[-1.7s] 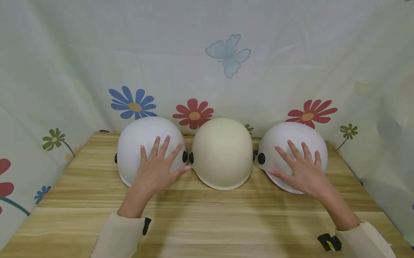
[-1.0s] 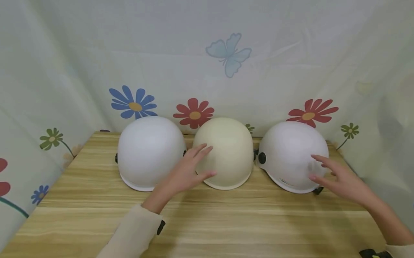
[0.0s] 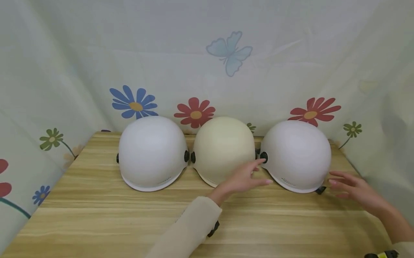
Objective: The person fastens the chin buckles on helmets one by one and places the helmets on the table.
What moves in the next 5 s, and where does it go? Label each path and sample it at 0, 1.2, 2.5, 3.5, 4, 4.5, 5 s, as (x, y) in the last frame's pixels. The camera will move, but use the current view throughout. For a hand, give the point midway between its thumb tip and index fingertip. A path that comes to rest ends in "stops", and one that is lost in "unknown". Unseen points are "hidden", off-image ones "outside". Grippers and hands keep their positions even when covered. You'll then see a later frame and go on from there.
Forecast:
white helmet with black chin strap: (296, 156) (296, 156) (299, 147) (296, 143) (294, 143) (294, 143) (292, 151)
left hand: (263, 168) (272, 173) (276, 166) (268, 159) (269, 153) stops
right hand: (322, 176) (321, 176) (326, 163) (323, 152) (320, 149) (317, 145) (308, 149)

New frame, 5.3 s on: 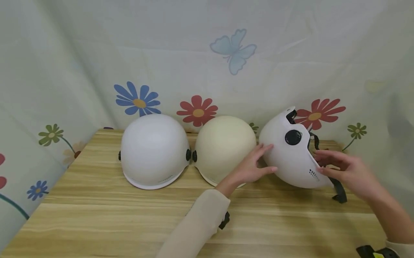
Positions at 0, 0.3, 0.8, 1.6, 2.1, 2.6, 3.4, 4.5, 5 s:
white helmet with black chin strap: (293, 150) (297, 152) (308, 154) (307, 152) (308, 156) (309, 157) (308, 161) stops
right hand: (308, 160) (304, 169) (302, 174) (317, 168) (331, 169) (335, 171) (347, 159) (361, 140) (366, 133)

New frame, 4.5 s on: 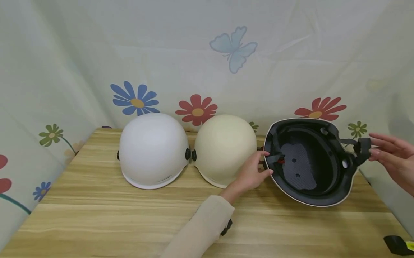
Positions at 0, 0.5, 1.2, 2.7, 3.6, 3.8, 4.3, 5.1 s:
right hand: (362, 141) (367, 134) (324, 157) (337, 149) (342, 152) (343, 152) (349, 152) (336, 171)

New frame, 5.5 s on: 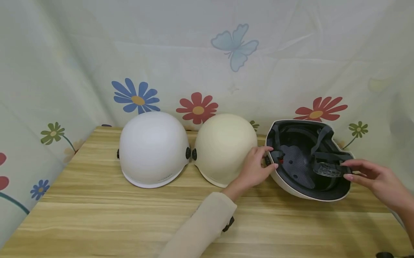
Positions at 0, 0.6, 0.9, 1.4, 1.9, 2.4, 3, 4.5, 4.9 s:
white helmet with black chin strap: (308, 159) (309, 158) (309, 160) (307, 159) (305, 160) (304, 164) stops
left hand: (269, 156) (283, 147) (282, 152) (281, 161) (279, 167) (276, 154) (246, 149) (263, 145) (268, 136)
right hand: (335, 168) (333, 167) (333, 167) (330, 168) (331, 170) (330, 169) (333, 169) (330, 169) (330, 152)

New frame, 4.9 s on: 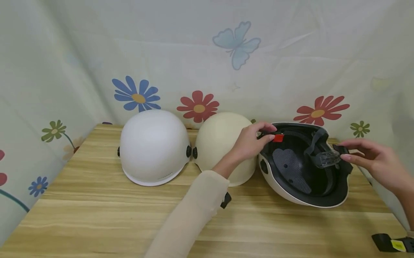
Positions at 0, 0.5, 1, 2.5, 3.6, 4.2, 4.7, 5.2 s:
left hand: (269, 133) (273, 136) (275, 143) (276, 144) (281, 148) stops
right hand: (331, 150) (305, 146) (293, 154) (291, 155) (294, 155) stops

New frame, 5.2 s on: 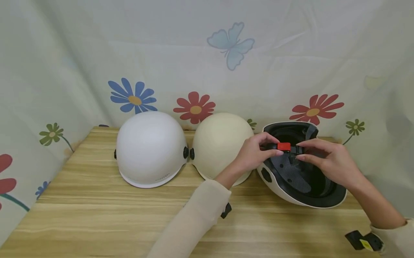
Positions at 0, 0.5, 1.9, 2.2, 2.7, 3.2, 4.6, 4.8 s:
left hand: (274, 147) (273, 145) (279, 146) (279, 147) (266, 150) (258, 160) stops
right hand: (291, 152) (289, 150) (286, 154) (287, 154) (292, 161) (287, 174) (280, 178) (280, 180)

